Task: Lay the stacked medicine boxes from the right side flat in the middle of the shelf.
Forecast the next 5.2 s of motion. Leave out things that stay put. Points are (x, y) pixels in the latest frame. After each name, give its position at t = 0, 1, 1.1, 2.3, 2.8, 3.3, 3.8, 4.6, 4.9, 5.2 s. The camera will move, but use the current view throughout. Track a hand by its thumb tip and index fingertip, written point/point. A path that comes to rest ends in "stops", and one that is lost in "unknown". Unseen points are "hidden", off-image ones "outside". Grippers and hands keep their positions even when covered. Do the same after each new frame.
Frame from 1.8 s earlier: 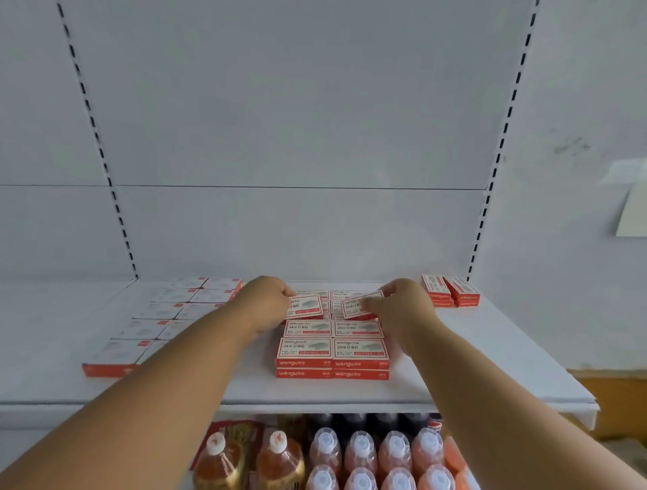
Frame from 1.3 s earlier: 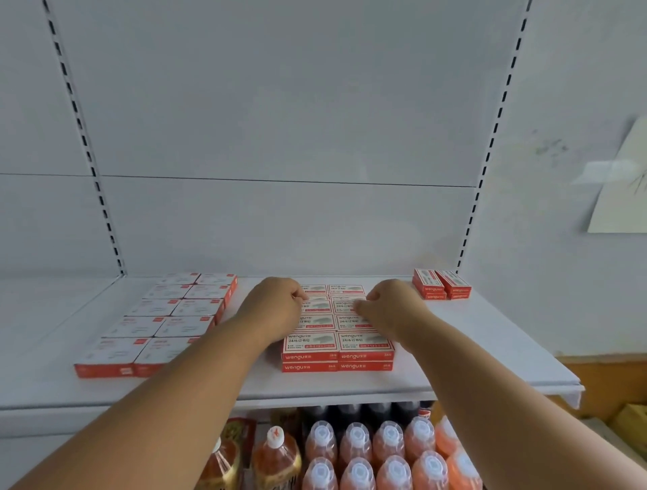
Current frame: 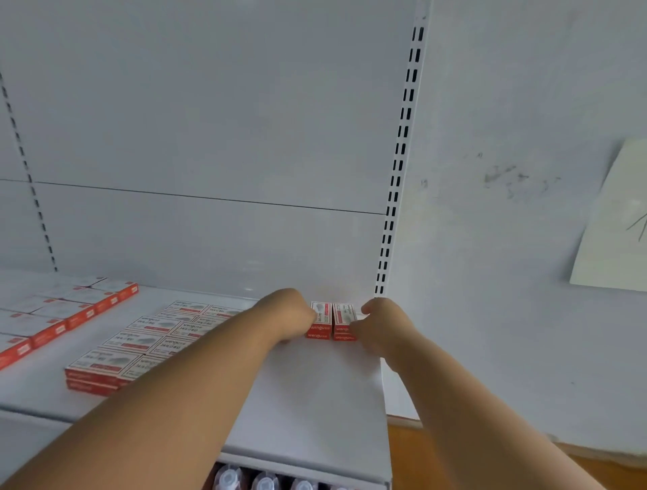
red and white small box: (319, 314) (185, 282) (171, 292) hidden (173, 310) stops
red and white small box: (345, 315) (238, 287) (217, 303) hidden (206, 315) stops
red and white small box: (318, 333) (318, 333) (318, 333) (318, 333) (321, 322) (280, 278) (178, 250) (196, 299) (192, 299) (166, 299)
red and white small box: (344, 335) (344, 335) (344, 335) (344, 335) (338, 320) (322, 304) (215, 260) (213, 302) stops
left hand: (310, 314)/(299, 331) (171, 272)/(183, 274) (157, 281)/(167, 284) (269, 305)/(283, 299) (320, 342)/(313, 319) (285, 304)/(278, 267) (189, 249)/(184, 254) (178, 296)/(175, 309) (175, 296)/(175, 306) (152, 300)/(167, 287)
right hand: (352, 323)/(362, 320) (257, 290)/(260, 285) (241, 302)/(240, 298) (329, 323)/(339, 309) (334, 330)/(349, 323) (334, 319)/(324, 309) (232, 268)/(226, 258) (234, 307)/(238, 309) (230, 298)/(246, 297) (213, 298)/(220, 298)

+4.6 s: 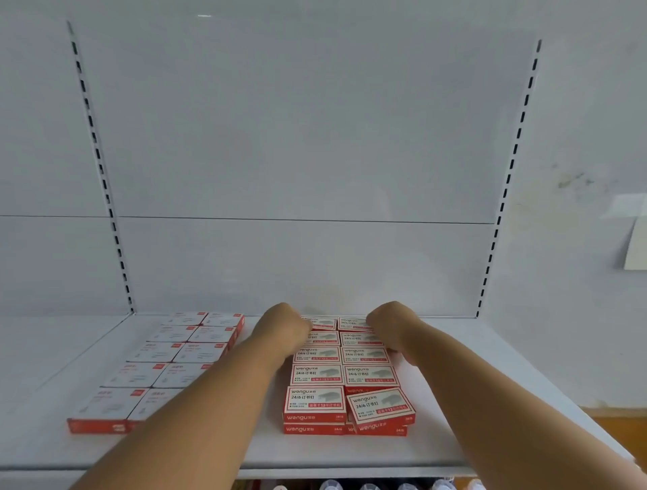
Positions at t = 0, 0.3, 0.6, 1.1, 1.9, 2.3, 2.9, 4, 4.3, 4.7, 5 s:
left hand: (306, 323)/(303, 336) (308, 323)/(305, 334) (318, 331)/(316, 315) (334, 415)/(338, 371) (299, 413)/(305, 379) (304, 410)/(306, 370) (318, 408)/(305, 366) (314, 406)/(304, 367) (293, 384)/(287, 373) (296, 370)/(280, 396) (295, 368)/(282, 395)
right hand: (371, 327)/(370, 328) (365, 318)/(369, 316) (370, 320)/(369, 320) (351, 424)/(354, 376) (380, 422)/(377, 392) (378, 421)/(375, 389) (382, 420)/(376, 384) (386, 420)/(382, 393) (394, 387)/(401, 380) (386, 369)/(412, 409) (386, 364)/(410, 403)

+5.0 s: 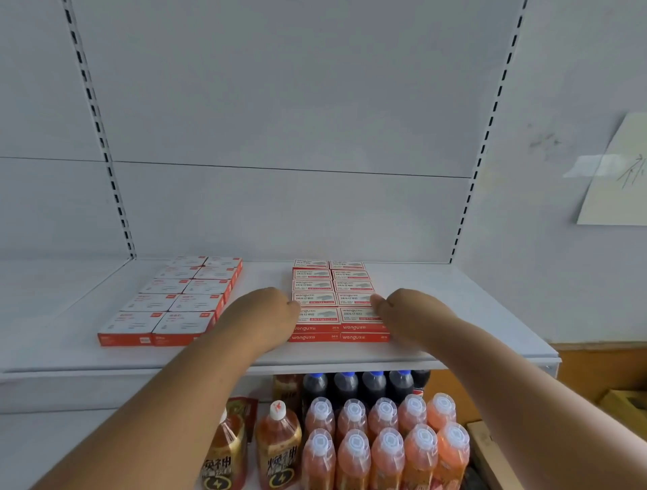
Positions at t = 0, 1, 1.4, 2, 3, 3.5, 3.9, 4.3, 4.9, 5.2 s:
left hand: (295, 295)/(283, 319) (302, 276)/(291, 298) (299, 265)/(286, 281) (295, 264)/(289, 278) (311, 258)/(309, 266) (336, 311)/(335, 280) (326, 329)/(334, 302) (324, 330)/(331, 305) (310, 332)/(305, 301) (303, 326)/(304, 304)
right hand: (373, 292)/(391, 323) (362, 276)/(376, 302) (360, 266)/(371, 286) (360, 260)/(369, 278) (349, 259)/(342, 261) (351, 298)/(349, 282) (356, 334)/(349, 311) (356, 334)/(350, 313) (371, 330)/(371, 304) (374, 332)/(374, 315)

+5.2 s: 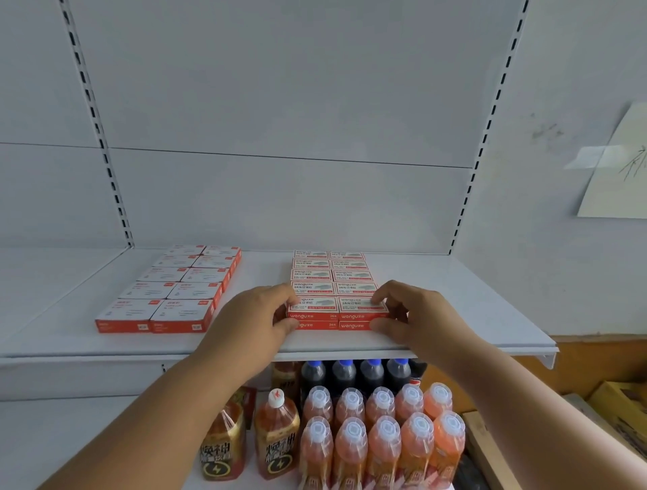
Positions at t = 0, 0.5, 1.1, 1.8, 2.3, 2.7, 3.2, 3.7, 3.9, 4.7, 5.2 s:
left hand: (301, 314)/(303, 293) (304, 313)/(295, 288) (286, 289)/(281, 310) (295, 274)/(283, 297) (294, 266)/(285, 289) (297, 268)/(291, 286) (295, 258)/(289, 276) (293, 251)/(287, 267) (294, 253)/(288, 270) (319, 247)/(324, 246) (318, 248)/(324, 244)
right hand: (372, 321)/(373, 304) (372, 309)/(376, 298) (378, 289)/(396, 321) (370, 273)/(386, 302) (367, 270)/(382, 299) (365, 269)/(375, 290) (360, 259)/(370, 280) (357, 249)/(366, 268) (355, 250)/(366, 268) (339, 250)/(334, 256) (339, 250)/(335, 258)

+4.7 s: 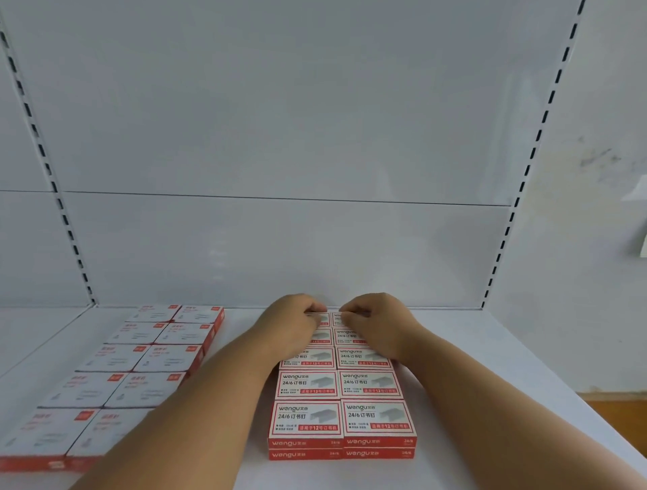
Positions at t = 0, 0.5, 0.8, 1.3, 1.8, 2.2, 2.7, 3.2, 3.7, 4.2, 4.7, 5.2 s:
red and white small box: (341, 318) (339, 321) (354, 319) stops
left hand: (319, 308)/(326, 305) (318, 311)/(326, 303) (311, 304)/(323, 300) (306, 306)/(320, 297) (309, 308)/(326, 304) (305, 304)/(320, 298) (282, 297)/(289, 305) (290, 292)/(299, 301) (286, 303)/(315, 321) (286, 310)/(293, 298) (309, 434)/(317, 392) (312, 444)/(317, 397)
right hand: (345, 313)/(338, 320) (344, 313)/(339, 322) (352, 302)/(347, 313) (360, 298)/(350, 302) (354, 296)/(341, 307) (367, 296)/(356, 304) (387, 285)/(367, 295) (385, 285)/(364, 295) (388, 288)/(365, 298) (381, 308)/(362, 306) (378, 449)/(375, 412) (378, 452)/(374, 404)

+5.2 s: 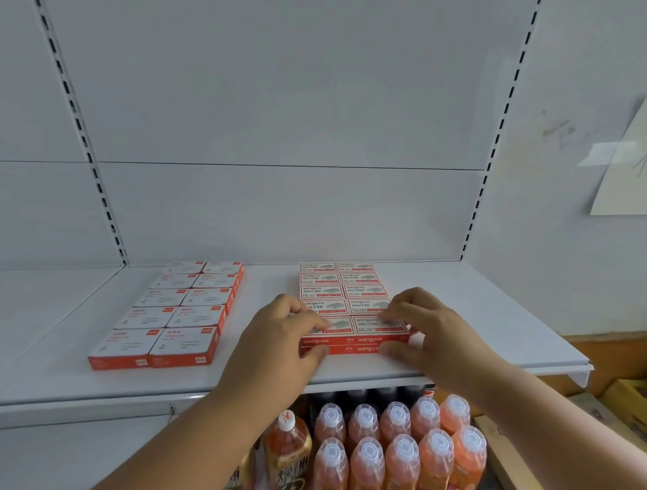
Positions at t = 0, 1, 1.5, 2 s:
left hand: (332, 343)/(334, 311) (312, 296)/(297, 289) (302, 253)/(327, 261) (307, 258)/(336, 278)
right hand: (381, 347)/(377, 318) (388, 300)/(391, 292) (393, 245)/(372, 274) (383, 246)/(357, 281)

